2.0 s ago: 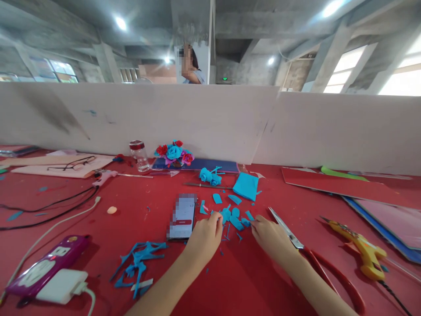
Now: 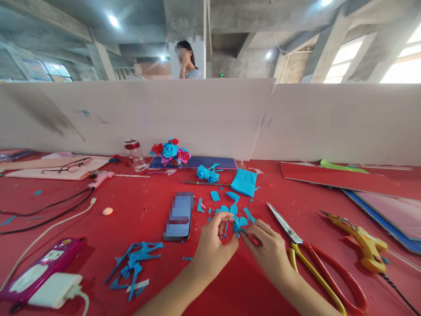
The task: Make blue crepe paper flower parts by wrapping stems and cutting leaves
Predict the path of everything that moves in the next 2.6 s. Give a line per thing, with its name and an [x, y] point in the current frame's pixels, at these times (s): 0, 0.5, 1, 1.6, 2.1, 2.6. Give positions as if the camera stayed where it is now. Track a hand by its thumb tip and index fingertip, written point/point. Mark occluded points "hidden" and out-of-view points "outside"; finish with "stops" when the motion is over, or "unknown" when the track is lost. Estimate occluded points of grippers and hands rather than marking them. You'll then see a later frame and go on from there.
blue crepe paper leaf: [237, 224] [239, 223] [242, 222] [251, 214] [265, 205] [277, 201]
left hand: [233, 234]/[234, 218] [227, 228]/[230, 219] [232, 227]/[229, 217] [227, 227]/[230, 220] [224, 224]/[227, 229] [225, 230]/[235, 226]
right hand: [243, 230]/[242, 238] [242, 228]/[241, 234] [239, 225]/[243, 231] [249, 217]/[251, 225] [262, 207]/[261, 210] [277, 205]/[273, 203]

